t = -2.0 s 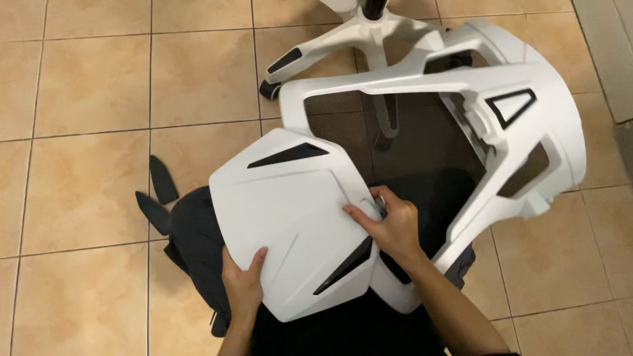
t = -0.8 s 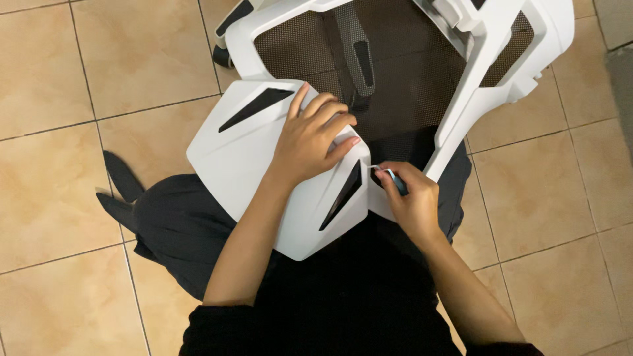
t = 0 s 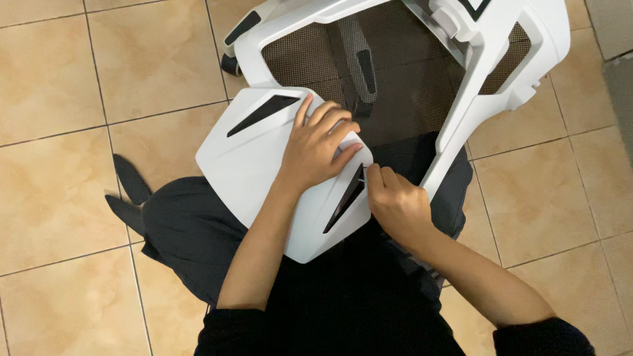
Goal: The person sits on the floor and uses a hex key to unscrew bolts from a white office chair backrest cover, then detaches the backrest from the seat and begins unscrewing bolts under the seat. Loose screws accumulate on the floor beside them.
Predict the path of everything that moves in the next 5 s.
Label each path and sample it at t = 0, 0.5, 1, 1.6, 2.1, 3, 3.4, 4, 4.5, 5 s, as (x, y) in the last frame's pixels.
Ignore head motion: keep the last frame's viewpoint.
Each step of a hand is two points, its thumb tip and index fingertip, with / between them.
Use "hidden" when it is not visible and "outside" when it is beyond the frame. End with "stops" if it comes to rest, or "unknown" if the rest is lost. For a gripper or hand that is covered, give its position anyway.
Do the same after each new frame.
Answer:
white mesh chair backrest with headrest: (384, 104) (384, 104) (387, 100) (386, 102) (391, 103) (384, 105) (389, 95) (382, 93) stops
light blue tweezers: (367, 180) (382, 170) (368, 170) (384, 156) (379, 177) (379, 174) hidden hidden hidden hidden
left hand: (362, 148)/(355, 132) (363, 168)/(361, 156) (358, 194)/(357, 162) (365, 188)/(361, 162) (361, 193)/(361, 159) (365, 193)/(356, 166) (360, 189)/(348, 167) (359, 189)/(352, 171) (367, 195)/(354, 172) (373, 202)/(357, 171)
right hand: (380, 179)/(379, 183) (372, 171)/(372, 165) (374, 175)/(376, 174) (369, 166)/(379, 178) (372, 178)/(373, 171) (363, 175)/(365, 178) (382, 163)/(367, 156) (379, 164)/(382, 154) (383, 162)/(378, 157) (381, 162)/(377, 159)

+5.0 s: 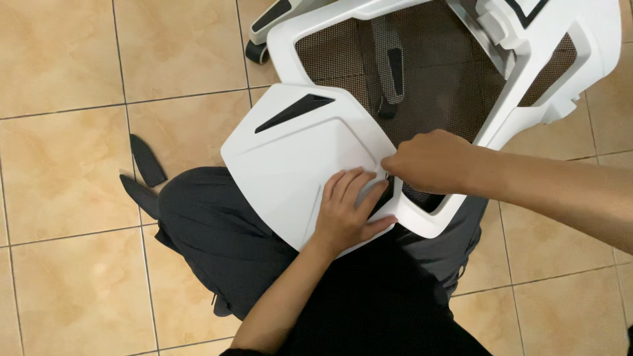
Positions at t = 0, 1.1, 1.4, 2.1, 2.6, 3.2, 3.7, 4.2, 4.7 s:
white mesh chair backrest with headrest: (413, 99) (414, 105) (416, 104) (413, 110) (410, 111) (418, 112) (420, 115) (416, 114) (411, 111)
light blue tweezers: hidden (393, 196) (393, 199) (400, 189) (401, 193) (416, 195) (404, 197) stops
left hand: (395, 215)/(381, 183) (372, 197)/(371, 173) (367, 194)/(372, 172) (375, 196)/(386, 175) (375, 201)/(382, 183) (376, 198)/(372, 179) (371, 194)/(370, 178) (373, 192)/(377, 172) (376, 191)/(377, 179)
right hand: (406, 174)/(402, 170) (397, 192)/(402, 184) (394, 196)/(399, 187) (389, 192)/(390, 206) (387, 196)/(387, 196) (425, 194)/(411, 188) (406, 201)/(404, 197) (393, 198)/(403, 197) (391, 194)/(396, 190)

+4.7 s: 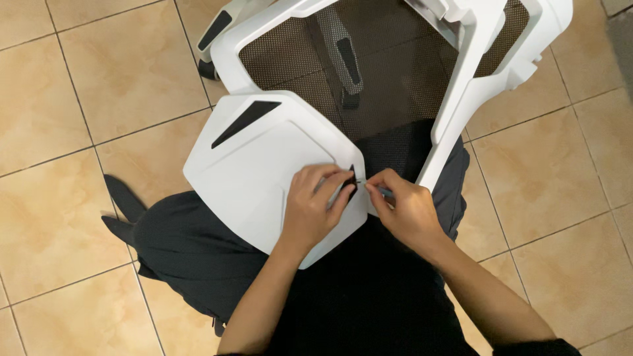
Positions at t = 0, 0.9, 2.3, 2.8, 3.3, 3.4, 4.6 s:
light blue tweezers: (383, 192) (369, 194) (378, 205) (363, 208) (362, 205) (361, 206) (374, 184)
left hand: (349, 187)/(348, 174) (354, 196)/(350, 183) (342, 202)/(345, 192) (341, 203)/(328, 205) (354, 205)/(336, 211) (354, 205)/(337, 210) (346, 179)/(350, 161)
right hand: (367, 188)/(371, 182) (367, 196)/(373, 192) (366, 216)/(368, 201) (364, 208)/(361, 205) (366, 203)/(365, 196) (366, 204)/(365, 197) (368, 181)/(370, 179)

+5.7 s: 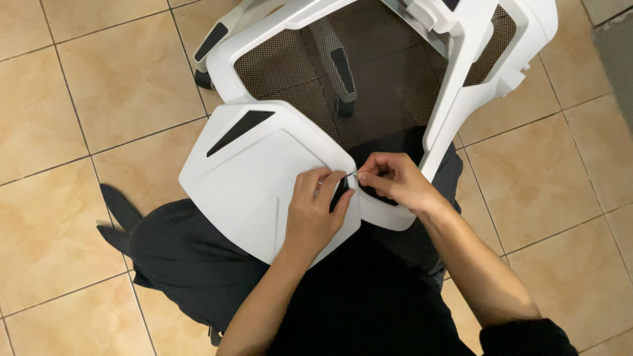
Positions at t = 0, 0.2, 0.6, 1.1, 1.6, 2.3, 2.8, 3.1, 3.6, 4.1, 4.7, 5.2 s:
light blue tweezers: (358, 174) (356, 176) (368, 187) (370, 188) (359, 178) (354, 182) (354, 185) (355, 192) (357, 183) (368, 190) (386, 198) (390, 212)
black triangular trim insert: (339, 194) (339, 194) (339, 194) (339, 194) (339, 194) (339, 194) (339, 194) (342, 200) (341, 199) (342, 202) (336, 221) (317, 194)
left hand: (351, 193)/(343, 172) (349, 194)/(342, 173) (350, 198)/(338, 170) (346, 200)/(340, 183) (354, 198)/(343, 173) (355, 205)/(343, 177) (353, 206)/(341, 178) (355, 204)/(342, 179) (354, 204)/(344, 176) (357, 208)/(350, 182) (355, 199)/(350, 178) (292, 176)/(276, 170)
right hand: (360, 178)/(360, 180) (358, 178)/(359, 181) (358, 185)/(361, 182) (362, 181)/(366, 180) (360, 178)/(363, 182) (351, 181)/(368, 198) (355, 187)/(366, 204) (361, 187)/(375, 202) (362, 184)/(372, 204) (374, 194)/(370, 198) (388, 201)/(380, 207) (372, 208)/(361, 209)

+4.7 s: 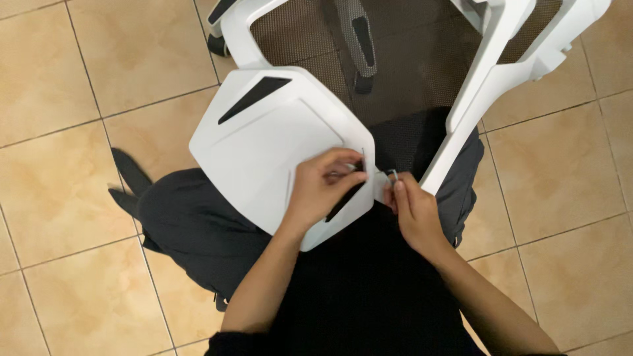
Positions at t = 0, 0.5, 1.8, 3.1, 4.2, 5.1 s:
white mesh chair backrest with headrest: (388, 83) (388, 83) (388, 83) (391, 124) (396, 123) (400, 124)
light blue tweezers: (395, 178) (399, 193) (354, 172) (329, 148) hidden hidden
black triangular trim insert: (344, 196) (326, 167) (108, 256) (101, 257) stops
left hand: (364, 176)/(359, 156) (300, 150)/(285, 144) (139, 242)/(127, 251) (287, 184)/(245, 159) (319, 166)/(308, 142) (323, 167)/(308, 145)
right hand: (397, 181)/(389, 188) (380, 187)/(369, 189) (332, 177)/(332, 174) (333, 151)/(335, 145) (341, 144)/(345, 146) (341, 158)/(345, 154)

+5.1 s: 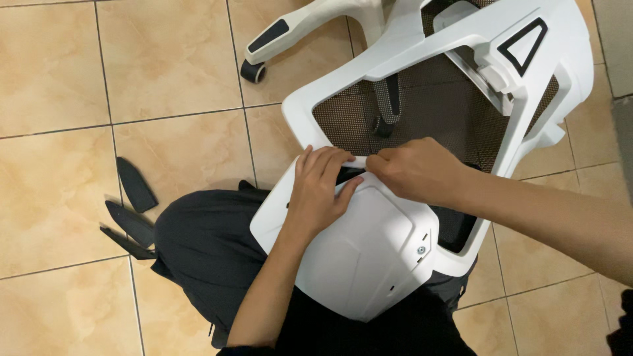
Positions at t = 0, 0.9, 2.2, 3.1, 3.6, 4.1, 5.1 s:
white mesh chair backrest with headrest: (421, 150) (423, 154) (424, 147) (422, 151) (425, 137) stops
black triangular trim insert: (346, 175) (346, 175) (346, 175) (346, 175) (331, 173) (325, 172) (330, 169)
left hand: (360, 180)/(350, 157) (361, 181)/(347, 156) (362, 183)/(355, 161) (341, 190)/(328, 173) (285, 165)/(276, 156) (283, 161)/(280, 171) (321, 180)/(311, 166)
right hand: (380, 173)/(384, 170) (361, 165)/(379, 165) (390, 163)/(389, 159) (373, 164)/(372, 163) (352, 177)/(359, 148) (360, 164)/(350, 148) (352, 163)/(360, 159)

